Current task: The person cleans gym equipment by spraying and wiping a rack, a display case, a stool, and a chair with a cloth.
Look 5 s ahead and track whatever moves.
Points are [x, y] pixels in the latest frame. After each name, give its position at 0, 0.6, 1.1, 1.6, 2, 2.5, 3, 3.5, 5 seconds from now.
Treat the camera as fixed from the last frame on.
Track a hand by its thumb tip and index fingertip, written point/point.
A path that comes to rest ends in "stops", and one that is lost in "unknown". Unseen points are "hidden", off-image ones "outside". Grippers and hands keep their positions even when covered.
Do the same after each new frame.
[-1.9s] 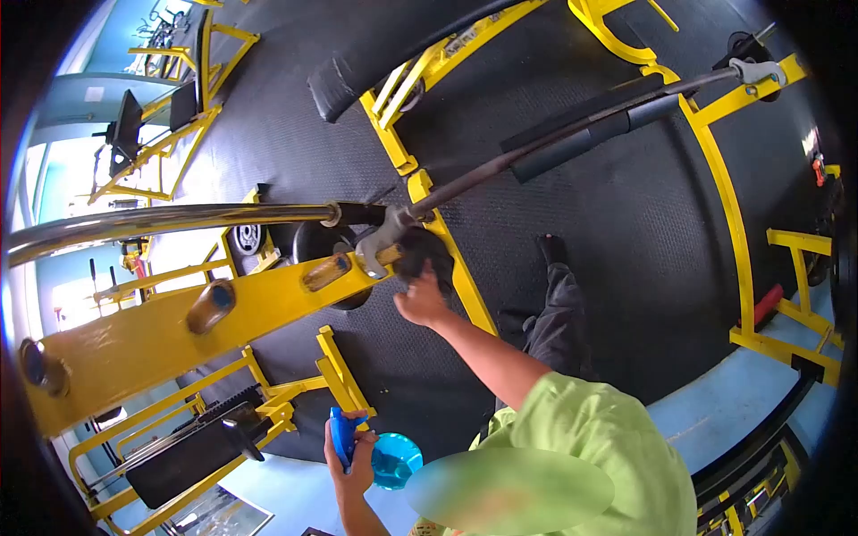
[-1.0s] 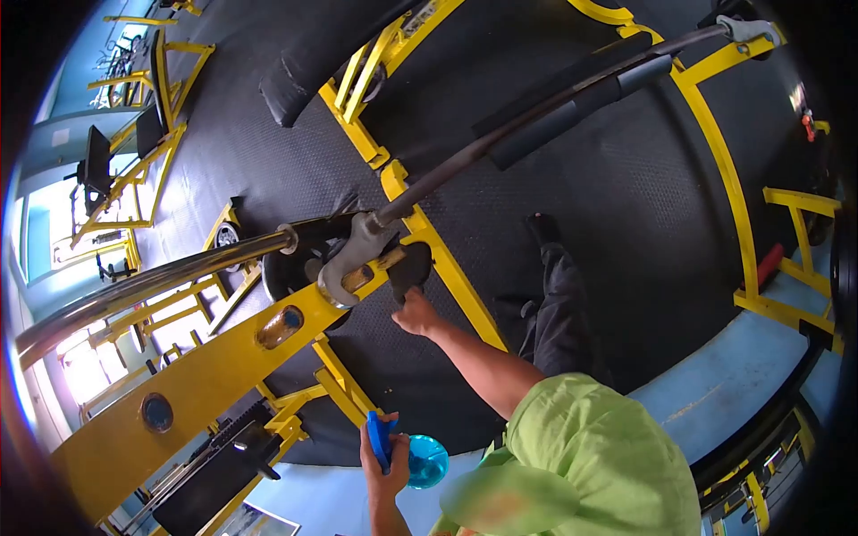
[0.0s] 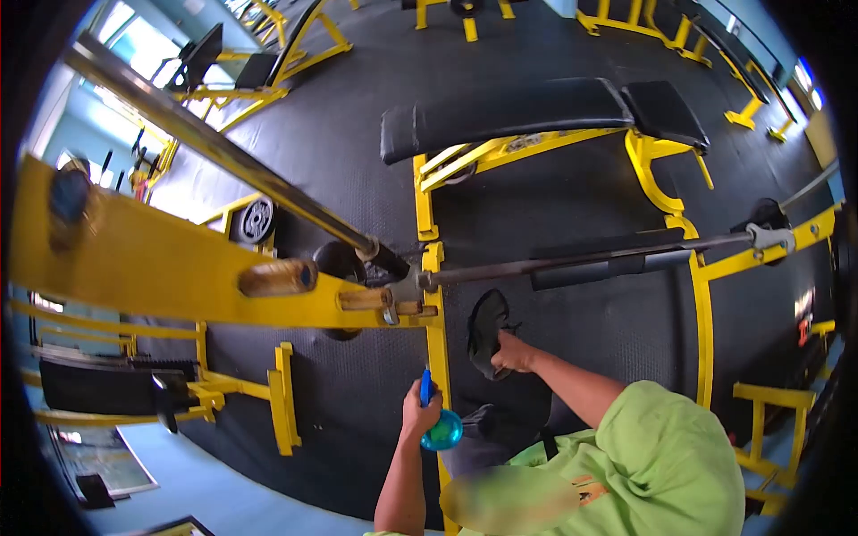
blue spray bottle: [436, 415] [453, 405] [466, 438] [480, 440] [487, 471] [490, 474] [492, 480] [486, 481] [484, 502]
blue and grey cloth: [488, 332] [425, 314] [414, 316] [439, 352] [421, 336] [415, 346] [428, 358] [433, 394] [446, 508]
left hand: [438, 395]/[433, 387] [454, 395]/[442, 389] [459, 429]/[446, 428] [477, 431]/[465, 429] [480, 463]/[470, 464] [487, 472]/[475, 474] [492, 473]/[478, 479] [485, 476]/[472, 479] [485, 500]/[476, 504]
right hand: [492, 364]/[484, 343] [418, 331]/[412, 318] [403, 335]/[401, 326] [435, 346]/[425, 346] [431, 340]/[425, 335] [427, 340]/[409, 344] [422, 370]/[423, 359] [426, 402]/[429, 388] [463, 521]/[454, 525]

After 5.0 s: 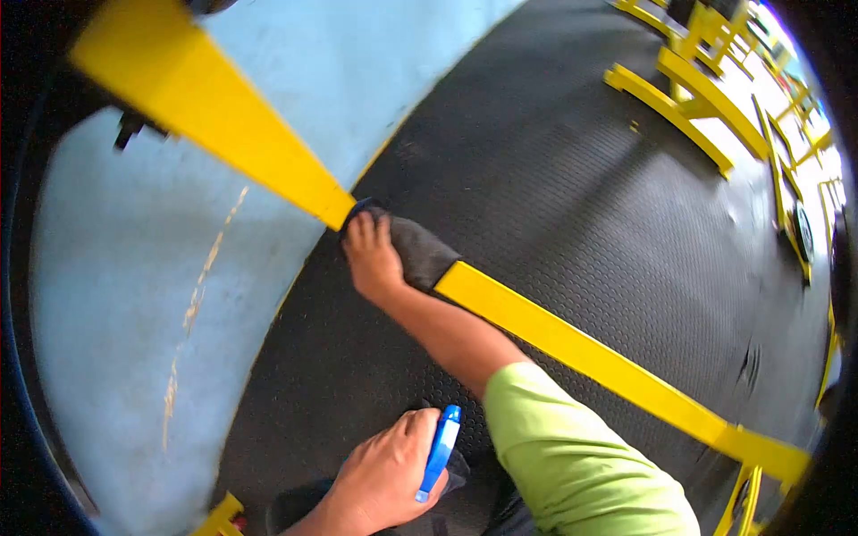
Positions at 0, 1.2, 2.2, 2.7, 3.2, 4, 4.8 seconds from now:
blue spray bottle: [434, 460] outside outside outside hidden hidden hidden
blue and grey cloth: [406, 247] [684, 446] [654, 507] [645, 460] hidden hidden hidden
left hand: [443, 466]/[437, 423] outside/[597, 520] outside [575, 528]/[603, 491] unknown
right hand: [354, 262]/[351, 234] [681, 442]/[690, 453] [664, 523]/[689, 469] [625, 479]/[628, 474] unknown

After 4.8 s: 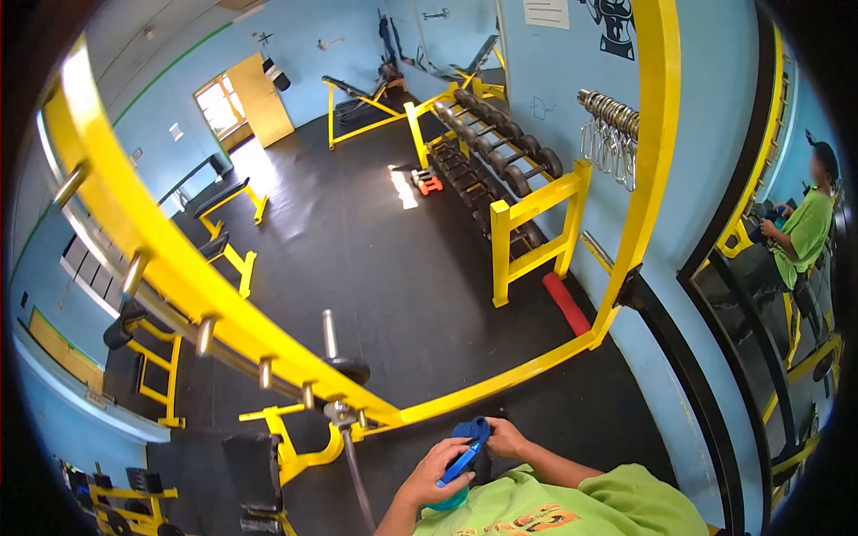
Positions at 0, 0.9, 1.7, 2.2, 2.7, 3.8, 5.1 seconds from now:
blue spray bottle: [450, 481] [429, 267] [312, 215] [276, 189] [253, 192] [228, 171] [245, 137]
blue and grey cloth: [475, 441] [460, 257] [324, 207] [281, 181] [261, 184] [238, 164] [255, 135]
left hand: [473, 479]/[471, 451] [441, 256]/[445, 245] [318, 205]/[319, 201] [279, 182]/[277, 180] [255, 186]/[256, 185] [230, 168]/[231, 167] [247, 133]/[248, 133]
right hand: [474, 439]/[467, 432] [473, 263]/[468, 261] [331, 217]/[326, 216] [290, 184]/[282, 186] [267, 183]/[264, 181] [246, 159]/[245, 161] [250, 138]/[251, 138]

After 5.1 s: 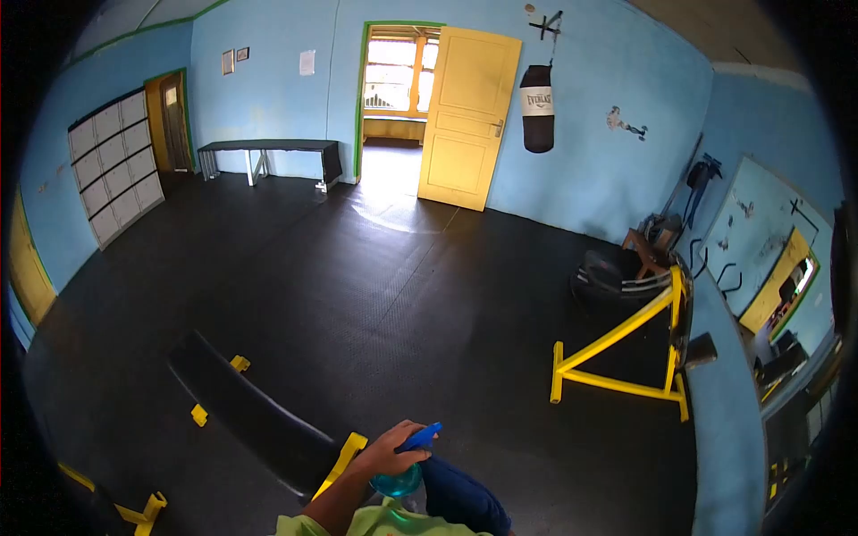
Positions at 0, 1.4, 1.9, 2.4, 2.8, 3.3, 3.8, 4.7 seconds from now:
blue spray bottle: [404, 464] [411, 203] [418, 179] [413, 159] [414, 130] [401, 125] [392, 118] [383, 110]
blue and grey cloth: [464, 497] [445, 191] [449, 154] [432, 146] [421, 133] [411, 122] [403, 112] [390, 113]
left hand: [428, 456]/[433, 433] [420, 200]/[418, 197] [423, 178]/[422, 176] [417, 159]/[416, 157] [418, 130]/[415, 127] [402, 124]/[399, 124] [395, 118]/[394, 118] [383, 108]/[385, 111]
right hand: [429, 485]/[426, 462] [450, 181]/[436, 188] [463, 151]/[448, 151] [437, 142]/[429, 145] [421, 130]/[414, 131] [411, 120]/[406, 122] [401, 111]/[398, 112] [389, 111]/[386, 114]

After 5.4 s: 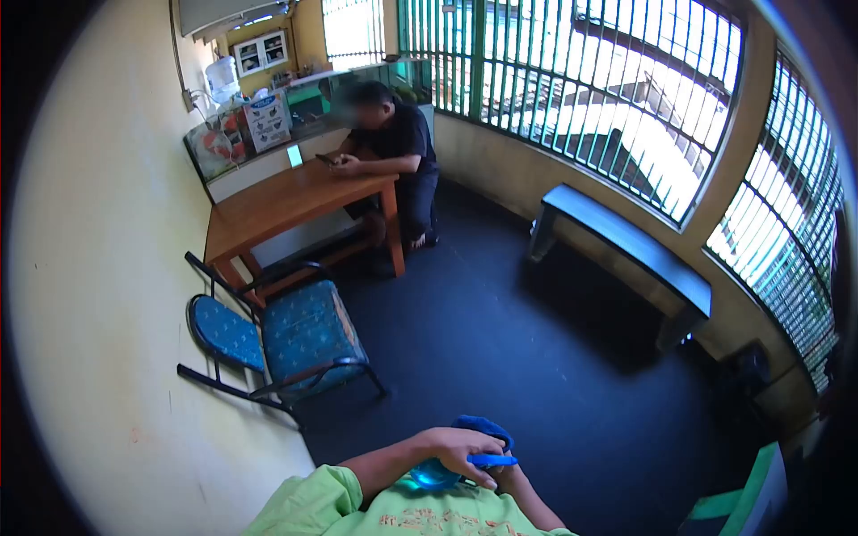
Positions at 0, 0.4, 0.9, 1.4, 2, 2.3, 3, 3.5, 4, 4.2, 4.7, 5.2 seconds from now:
blue spray bottle: [449, 472] [538, 356] [530, 200] [517, 163] [491, 134] [483, 120] [452, 95] [445, 96] [440, 96] [440, 96] [439, 94] [432, 97]
blue and grey cloth: [483, 437] [536, 303] [581, 212] [542, 169] [512, 138] [514, 120] [478, 96] [471, 98] [464, 99] [464, 100] [445, 76] [425, 99]
left hand: [489, 489]/[498, 470] [568, 363]/[567, 342] [547, 196]/[541, 192] [526, 159]/[517, 156] [498, 129]/[489, 129] [489, 117]/[481, 116] [449, 91]/[445, 91] [442, 93]/[436, 90] [438, 92]/[431, 91] [438, 92]/[431, 90] [437, 91]/[430, 89] [430, 94]/[423, 93]
right hand: [476, 431]/[460, 425] [548, 285]/[536, 281] [590, 209]/[585, 205] [557, 168]/[546, 169] [516, 132]/[508, 134] [516, 117]/[508, 117] [481, 92]/[475, 94] [477, 94]/[466, 99] [471, 93]/[459, 99] [471, 94]/[460, 99] [440, 79]/[436, 80] [424, 100]/[417, 99]

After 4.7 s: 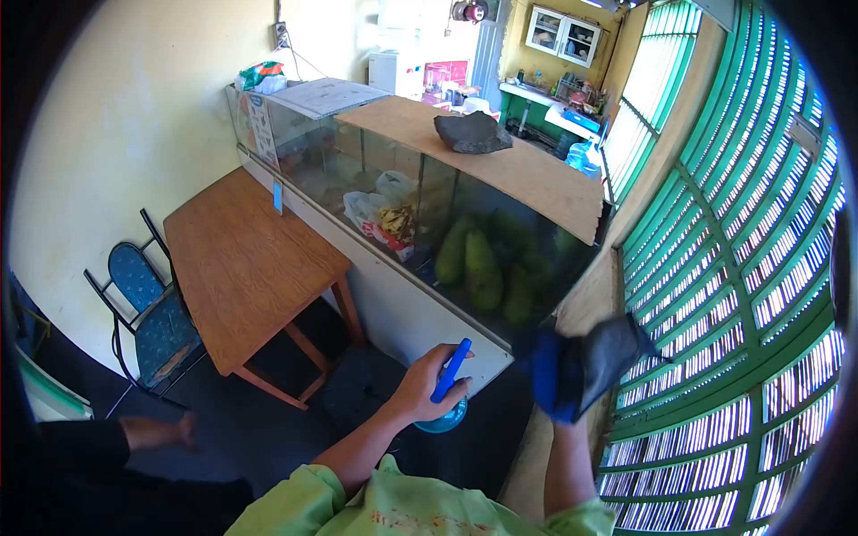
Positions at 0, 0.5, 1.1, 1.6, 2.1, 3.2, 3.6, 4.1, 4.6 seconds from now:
blue spray bottle: [444, 398] [414, 380] [415, 360] [320, 348] [276, 334] [296, 294] [297, 260] [274, 247] [267, 250]
blue and grey cloth: [585, 364] [504, 335] [573, 300] [528, 277] [433, 214] [475, 279] [440, 236] [395, 221] [387, 196]
left hand: [468, 382]/[464, 352] [438, 365]/[434, 339] [436, 347]/[432, 318] [343, 348]/[352, 321] [290, 336]/[300, 315] [311, 296]/[321, 279] [313, 259]/[320, 245] [287, 244]/[294, 231] [278, 246]/[286, 233]
right hand: [554, 358]/[542, 345] [495, 335]/[495, 313] [528, 307]/[548, 280] [512, 250]/[569, 257] [399, 203]/[437, 181] [454, 243]/[479, 253] [425, 216]/[461, 221] [382, 206]/[394, 191] [368, 196]/[382, 177]

